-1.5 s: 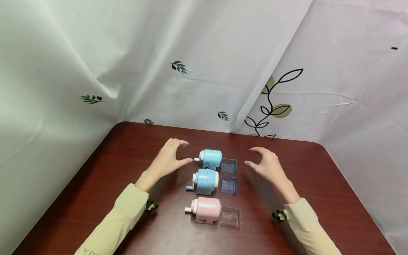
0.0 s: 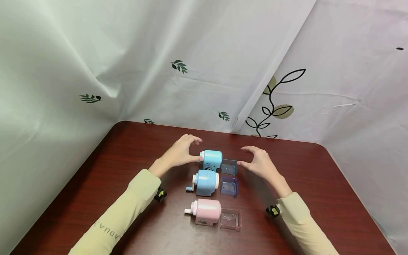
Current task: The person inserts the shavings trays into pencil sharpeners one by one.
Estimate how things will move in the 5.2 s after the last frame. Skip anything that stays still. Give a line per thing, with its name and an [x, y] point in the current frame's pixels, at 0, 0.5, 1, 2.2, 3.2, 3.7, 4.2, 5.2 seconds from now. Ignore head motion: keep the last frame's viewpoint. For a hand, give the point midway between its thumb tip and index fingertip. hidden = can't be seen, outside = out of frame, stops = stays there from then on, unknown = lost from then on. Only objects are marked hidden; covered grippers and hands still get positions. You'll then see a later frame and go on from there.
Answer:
left hand: [199, 151] [201, 152] [201, 154] [208, 158] stops
right hand: [238, 157] [235, 159] [234, 162] [231, 166] [230, 168] [230, 168] [230, 168] [226, 168]

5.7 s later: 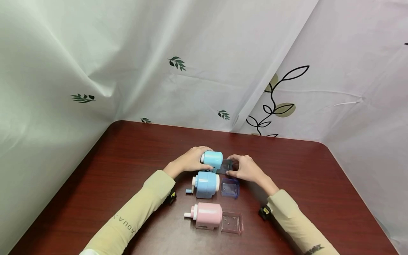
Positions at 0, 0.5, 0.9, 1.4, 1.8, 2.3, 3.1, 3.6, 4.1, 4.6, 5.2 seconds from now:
teal-grey transparent shavings tray: [225, 166] [223, 167] [223, 167] [222, 167] [220, 167] [220, 168] [218, 168] [218, 169] [217, 169] hidden hidden
right hand: [224, 168] [222, 168] [222, 168] [221, 168] [218, 167] [218, 167] [217, 167] [215, 168] stops

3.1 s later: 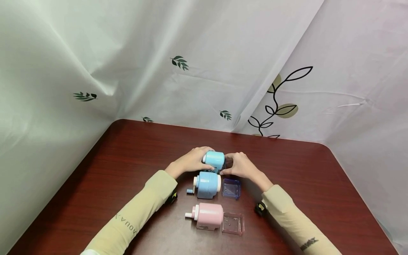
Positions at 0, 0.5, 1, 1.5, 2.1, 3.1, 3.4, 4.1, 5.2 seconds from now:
left hand: [212, 161] [212, 161] [212, 161] [212, 161] [212, 162] [213, 160] [214, 158] [212, 157] [212, 178]
right hand: [218, 167] [216, 169] [216, 169] [215, 168] [214, 168] [216, 168] [219, 168] [228, 166] [233, 185]

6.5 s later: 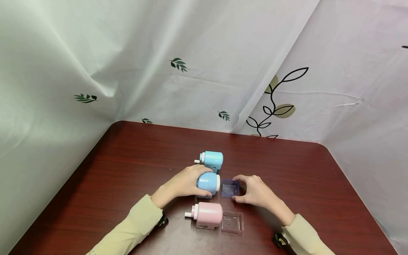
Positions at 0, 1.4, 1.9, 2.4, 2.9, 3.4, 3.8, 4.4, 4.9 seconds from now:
dark blue transparent shavings tray: [230, 188] [221, 190] [218, 192] [216, 193] hidden hidden hidden hidden hidden
right hand: [230, 191] [218, 191] [213, 190] [212, 192] [209, 191] stops

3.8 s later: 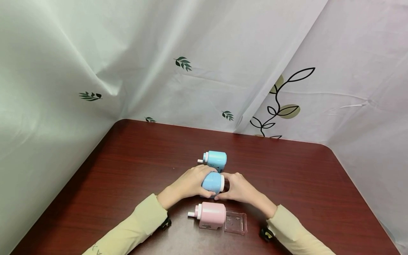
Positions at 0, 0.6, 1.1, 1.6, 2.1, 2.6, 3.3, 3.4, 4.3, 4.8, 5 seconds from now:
left hand: [213, 184] [213, 185] [212, 185] [212, 185] [212, 185] [212, 185] [213, 185] [214, 184] [215, 187] [216, 195] [215, 199]
right hand: [212, 191] [211, 190] [211, 190] [211, 190] [211, 191] [211, 192] [213, 192] [215, 191] [229, 189] [235, 195] [234, 202]

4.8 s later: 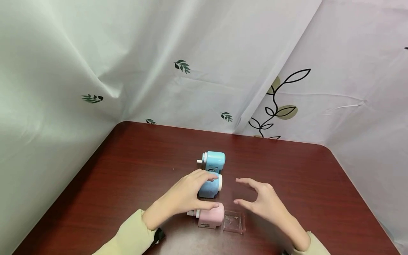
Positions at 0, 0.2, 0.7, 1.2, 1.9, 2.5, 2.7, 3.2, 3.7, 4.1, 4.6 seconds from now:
pink transparent shavings tray: [234, 222] [234, 222] [234, 222] [234, 222] [233, 221] [233, 220] [232, 220] [230, 219] [226, 219] [224, 220] [222, 221]
left hand: [214, 194] [214, 198] [214, 207] [212, 214] [211, 217] stops
right hand: [233, 194] [233, 201] [233, 211] [234, 220] [235, 224] [235, 225] [235, 224] [233, 223] [229, 223] [227, 222] [223, 222]

